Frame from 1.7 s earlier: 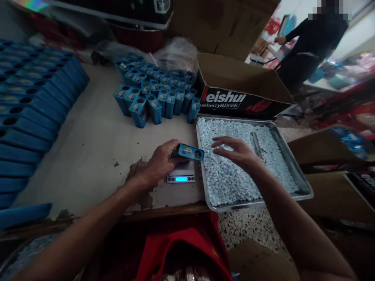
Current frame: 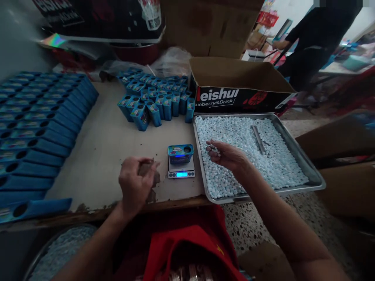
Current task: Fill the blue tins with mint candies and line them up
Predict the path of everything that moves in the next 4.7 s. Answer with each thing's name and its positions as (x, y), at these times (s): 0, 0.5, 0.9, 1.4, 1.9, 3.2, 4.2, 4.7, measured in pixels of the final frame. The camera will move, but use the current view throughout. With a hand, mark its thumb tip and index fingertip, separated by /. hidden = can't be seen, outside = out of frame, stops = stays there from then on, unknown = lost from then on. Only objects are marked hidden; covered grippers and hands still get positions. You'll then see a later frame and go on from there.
blue tin: (180, 154) (180, 154) (180, 154) (180, 154) (180, 153) (56, 189) (46, 191) (46, 191)
blue tin: (139, 116) (139, 116) (139, 116) (139, 116) (139, 116) (145, 127) (182, 153) (182, 153)
handful of mint candies: (213, 149) (223, 156) (221, 152) (228, 152) (225, 144) hidden hidden hidden
handful of mint candies: hidden hidden hidden hidden hidden hidden (226, 154) (203, 136)
left hand: (160, 162)/(155, 161) (182, 174)/(184, 171) (211, 133)/(219, 121) (150, 154)/(147, 145) (178, 160)/(175, 141) (61, 192)/(72, 176) (126, 174)/(130, 164) (168, 158)/(164, 141)
right hand: (209, 141)/(209, 143) (218, 148)/(221, 148) (222, 145)/(223, 146) (223, 143)/(221, 142) (218, 136)/(217, 137) (147, 125)/(155, 126) (224, 152)/(225, 145) (196, 140)/(196, 137)

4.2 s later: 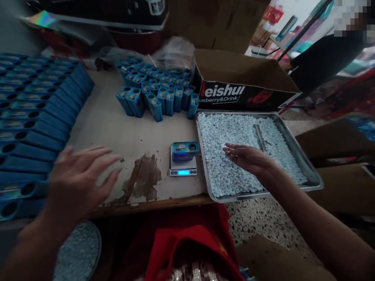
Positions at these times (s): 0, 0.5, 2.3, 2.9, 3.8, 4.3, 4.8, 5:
blue tin: (185, 151) (185, 151) hidden (184, 150) (184, 150) (185, 149) (214, 139) (204, 138)
handful of mint candies: (230, 152) (210, 134) (228, 134) (230, 144) (206, 138) hidden hidden hidden
left hand: (126, 172)/(131, 161) (172, 156)/(168, 137) unknown
right hand: (228, 151)/(229, 143) (203, 137)/(202, 135) (225, 129)/(228, 124) (226, 137)/(231, 135) (197, 135)/(197, 134) (213, 146)/(212, 140) (212, 128)/(204, 128) (213, 133)/(208, 133)

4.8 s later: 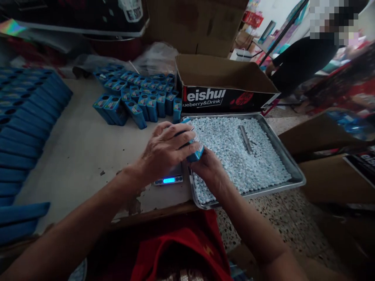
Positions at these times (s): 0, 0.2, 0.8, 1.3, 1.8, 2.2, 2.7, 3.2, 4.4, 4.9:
blue tin: (193, 146) (184, 145) (179, 149) (167, 157) (166, 158) (166, 158) (166, 158) (165, 156) (178, 149) (51, 156)
handful of mint candies: hidden hidden hidden (194, 155) (186, 149) (178, 145) (178, 147) hidden hidden hidden
left hand: (189, 144)/(198, 145) (177, 143)/(182, 138) (171, 149)/(182, 146) (167, 163)/(161, 155) (146, 160)/(139, 146) (137, 158)/(129, 143) (149, 163)/(141, 145) (164, 163)/(159, 152) (169, 151)/(174, 143) (66, 160)/(67, 144)
right hand: (194, 134)/(187, 134) (197, 138)/(191, 139) (189, 142)/(183, 139) (191, 147)/(193, 143) (184, 143)/(180, 142) (172, 144)/(174, 145) (170, 143)/(176, 148) (189, 145)/(192, 143) (191, 150)/(187, 148) (149, 110)/(139, 108)

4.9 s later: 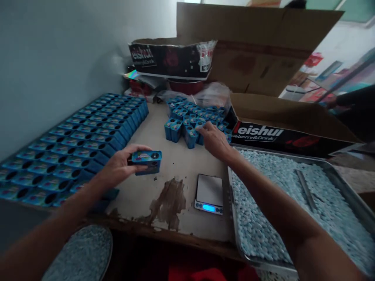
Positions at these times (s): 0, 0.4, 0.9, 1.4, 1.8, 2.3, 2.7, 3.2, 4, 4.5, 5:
blue tin: (146, 161) (97, 174) (108, 180) stops
blue tin: (190, 136) (186, 145) (210, 181) (214, 183) (214, 183) (214, 183) (232, 182) (271, 166) (216, 187) (213, 188) (213, 188)
handful of mint candies: hidden hidden hidden hidden hidden hidden hidden (254, 184) (250, 188) (234, 188) (237, 187)
left hand: (150, 166)/(150, 152) (101, 173)/(110, 165) (106, 182)/(117, 179) (143, 182)/(149, 169) (178, 184)/(183, 173) (204, 191)/(200, 170) (225, 180)/(233, 177) (265, 168)/(270, 169) (215, 192)/(206, 179) (164, 182)/(157, 174) (166, 185)/(162, 178)
right hand: (206, 136)/(197, 133) (191, 142)/(194, 142) (218, 186)/(222, 190) (257, 209)/(252, 191) (267, 201)/(265, 200) (256, 196)/(256, 198) (255, 176)/(245, 176) (259, 166)/(256, 168) (246, 174)/(241, 174) (223, 179)/(223, 185) (227, 177)/(225, 178)

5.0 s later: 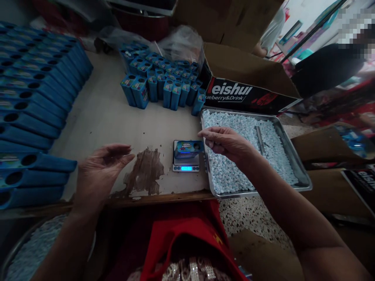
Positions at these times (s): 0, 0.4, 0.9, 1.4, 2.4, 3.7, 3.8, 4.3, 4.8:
blue tin: (189, 149) (189, 149) (189, 149) (189, 149) (189, 149) (197, 146) (186, 141) (42, 154) (34, 148)
handful of mint candies: (211, 142) (218, 139) (210, 137) (207, 138) (209, 139) (231, 142) (233, 142) (210, 142) (234, 134)
left hand: (135, 154)/(129, 148) (144, 154)/(138, 146) (164, 155)/(157, 145) (160, 156)/(154, 147) (166, 166)/(167, 163) (195, 152)/(197, 139) (177, 146)/(183, 139) (64, 152)/(66, 143) (145, 98)/(130, 70)
right hand: (202, 134)/(199, 137) (213, 133)/(207, 131) (198, 139)/(200, 142) (191, 145)/(198, 146) (199, 142)/(196, 143) unknown

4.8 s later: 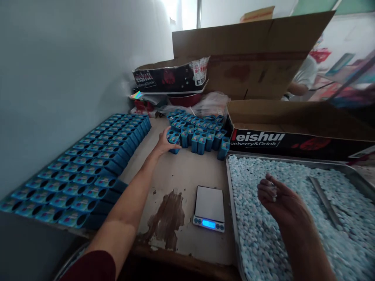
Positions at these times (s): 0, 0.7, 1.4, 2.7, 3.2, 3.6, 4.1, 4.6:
blue tin: (175, 144) (197, 168) (216, 202) hidden (210, 201) stops
blue tin: (171, 137) (198, 158) stops
bunch of blue tins: (178, 119) (178, 119) (178, 119) (174, 122) (174, 132) (177, 142) (176, 144) (176, 144)
handful of mint candies: (269, 190) (260, 191) (260, 191) hidden (257, 181) (257, 186) (256, 199) (250, 199)
left hand: (179, 146)/(172, 129) (197, 172)/(200, 165) (215, 209)/(220, 204) (173, 107)/(173, 107) (178, 116)/(177, 116) (163, 124)/(168, 134) (177, 181)/(174, 173) (201, 207)/(197, 187)
right hand: (265, 180)/(272, 179) (257, 180)/(263, 179) (253, 185)/(258, 178) unknown

